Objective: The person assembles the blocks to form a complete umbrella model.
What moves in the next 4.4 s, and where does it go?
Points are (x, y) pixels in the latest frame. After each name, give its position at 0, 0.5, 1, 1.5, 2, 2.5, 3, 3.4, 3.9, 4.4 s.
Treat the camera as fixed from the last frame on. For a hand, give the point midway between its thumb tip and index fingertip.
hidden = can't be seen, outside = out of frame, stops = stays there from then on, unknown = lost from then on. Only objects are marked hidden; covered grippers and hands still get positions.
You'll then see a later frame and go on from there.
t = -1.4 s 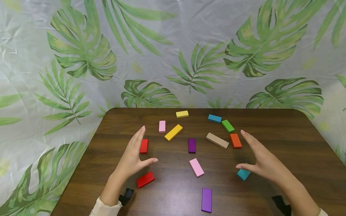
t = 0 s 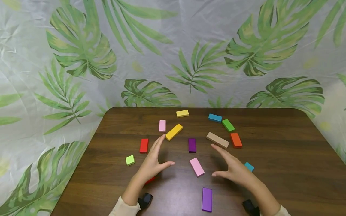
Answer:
left hand: (172, 148) (177, 149) (182, 148) (186, 147) (188, 146) (191, 143) stops
right hand: (213, 158) (209, 159) (204, 162) (202, 163) (200, 163) (199, 164) (199, 165) (199, 164) stops

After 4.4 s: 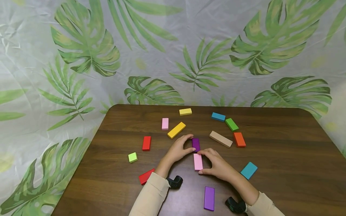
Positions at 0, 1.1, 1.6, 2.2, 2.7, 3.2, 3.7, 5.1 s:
left hand: (196, 141) (197, 142) (197, 142) (198, 144) (198, 149) stops
right hand: (200, 161) (200, 159) (200, 159) (200, 158) (200, 158) (200, 157) (203, 156) (212, 194)

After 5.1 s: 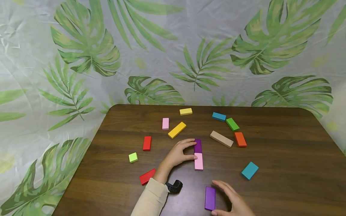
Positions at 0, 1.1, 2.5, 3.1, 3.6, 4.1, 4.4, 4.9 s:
bright violet block: (210, 199) (210, 197) (200, 184) (199, 181) stops
right hand: (213, 194) (211, 195) (202, 183) (201, 180) (201, 179) (202, 179) (202, 174) (201, 165)

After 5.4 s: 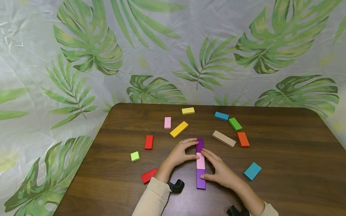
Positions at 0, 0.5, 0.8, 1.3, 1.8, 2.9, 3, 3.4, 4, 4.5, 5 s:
long yellow block: (180, 129) (180, 129) (180, 129) (180, 129) (180, 129) (186, 130) (187, 130) (189, 133) stops

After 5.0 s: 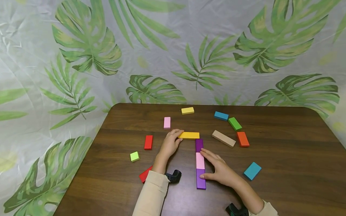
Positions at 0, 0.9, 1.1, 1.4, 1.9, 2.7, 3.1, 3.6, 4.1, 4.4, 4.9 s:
left hand: (185, 134) (185, 133) (185, 133) (188, 133) (196, 140) unknown

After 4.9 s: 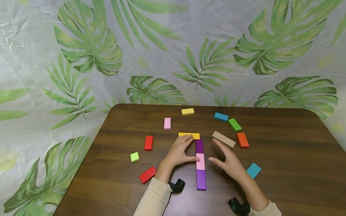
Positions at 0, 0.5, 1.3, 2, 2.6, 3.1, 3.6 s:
long tan wooden block: (224, 139) (224, 139) (224, 139) (223, 139) (222, 139) (220, 137) (216, 136)
right hand: (213, 148) (223, 141) (227, 140) (227, 141) (228, 141) (226, 138) (222, 136)

